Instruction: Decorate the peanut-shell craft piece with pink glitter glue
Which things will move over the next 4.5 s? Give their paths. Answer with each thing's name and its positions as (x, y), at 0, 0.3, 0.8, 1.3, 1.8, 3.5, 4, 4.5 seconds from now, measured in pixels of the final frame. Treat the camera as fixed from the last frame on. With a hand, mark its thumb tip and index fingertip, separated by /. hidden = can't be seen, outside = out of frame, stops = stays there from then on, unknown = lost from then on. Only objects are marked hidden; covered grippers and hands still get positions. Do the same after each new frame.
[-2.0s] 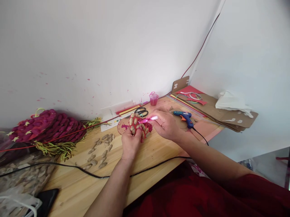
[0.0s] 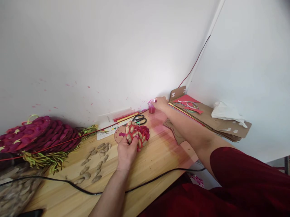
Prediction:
pink and white glue brush: (155, 101) (155, 100) (156, 113) (147, 128) stops
left hand: (138, 136)/(137, 136) (139, 135)/(137, 136) (140, 136)/(138, 138) (139, 139)/(138, 143) (139, 138)/(138, 144) unknown
right hand: (152, 102)/(154, 103) (152, 100)/(154, 101) (156, 109)/(155, 109) (147, 127)/(146, 128) (148, 129)/(147, 131) stops

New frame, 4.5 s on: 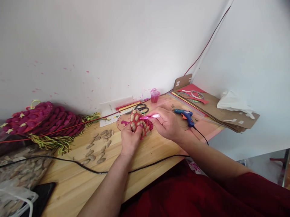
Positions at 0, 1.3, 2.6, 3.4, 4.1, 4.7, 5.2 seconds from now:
pink and white glue brush: (150, 117) (150, 119) (153, 111) (150, 115) (166, 85) (157, 91) (157, 88)
right hand: (150, 117)/(148, 118) (150, 119)/(148, 120) (153, 112)/(151, 112) (151, 113)/(149, 113) (164, 85)/(162, 86) (154, 91)/(156, 92) (155, 88)/(157, 89)

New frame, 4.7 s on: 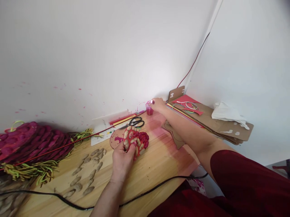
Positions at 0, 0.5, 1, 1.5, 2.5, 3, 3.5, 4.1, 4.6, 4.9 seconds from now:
pink and white glue brush: (151, 103) (151, 100) (152, 105) (142, 127) (145, 125) (146, 126) (142, 131) (141, 133) (140, 135) (139, 136)
left hand: (136, 142)/(134, 145) (135, 141)/(132, 145) (135, 141)/(134, 144) (135, 143)/(133, 149) (136, 143)/(134, 148) (136, 143)/(135, 147) (136, 144)/(133, 150) stops
right hand: (149, 103)/(151, 104) (150, 101)/(151, 102) (151, 102)/(151, 104) (140, 125)/(140, 126) (146, 124)/(143, 125) (147, 125)/(145, 126) (142, 132)/(141, 133) (140, 134)/(139, 136) stops

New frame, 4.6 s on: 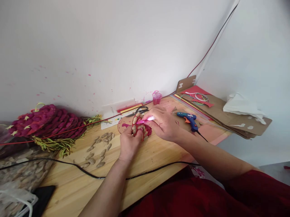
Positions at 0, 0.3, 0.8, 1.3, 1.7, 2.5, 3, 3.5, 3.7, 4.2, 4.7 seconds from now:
pink and white glue brush: (146, 121) (146, 121) (145, 122) (147, 120) (150, 115) (146, 120) (149, 114) (154, 110) stops
left hand: (140, 130)/(138, 135) (140, 130)/(137, 135) (139, 130)/(136, 135) (140, 130)/(137, 135) (140, 129)/(137, 135) (140, 130)/(137, 134) (140, 130)/(140, 131) (141, 129)/(140, 130) (141, 129)/(140, 130) (142, 129)/(141, 130) (142, 127)/(140, 127)
right hand: (146, 121)/(144, 122) (147, 121)/(145, 123) (145, 122)/(144, 123) (146, 121)/(145, 122) (150, 115)/(148, 116) (147, 119)/(146, 121) (151, 112)/(149, 112) (154, 109)/(152, 109) stops

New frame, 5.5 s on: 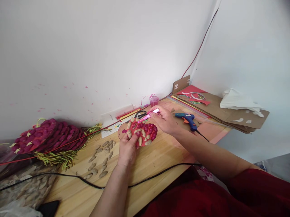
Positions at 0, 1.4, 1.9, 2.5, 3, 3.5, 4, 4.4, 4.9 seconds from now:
pink and white glue brush: (149, 115) (157, 92) (155, 93) (158, 96) (152, 115) (152, 117) (151, 120) stops
right hand: (149, 114)/(148, 115) (154, 92)/(156, 94) (152, 95)/(155, 96) (158, 93)/(157, 95) (153, 112)/(151, 113) (152, 115)/(151, 115) (152, 118)/(151, 118) stops

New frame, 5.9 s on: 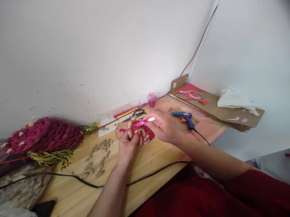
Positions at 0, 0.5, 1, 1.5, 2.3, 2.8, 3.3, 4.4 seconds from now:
pink and white glue brush: (145, 122) (148, 119) (146, 122) (146, 122) (145, 123) (145, 123) (142, 128) (146, 121)
right hand: (146, 120)/(145, 121) (148, 120)/(146, 120) (146, 121)/(145, 122) (147, 122)/(145, 123) (146, 122)/(145, 122) (145, 123)/(144, 124) (143, 127)/(142, 128) (146, 121)/(145, 122)

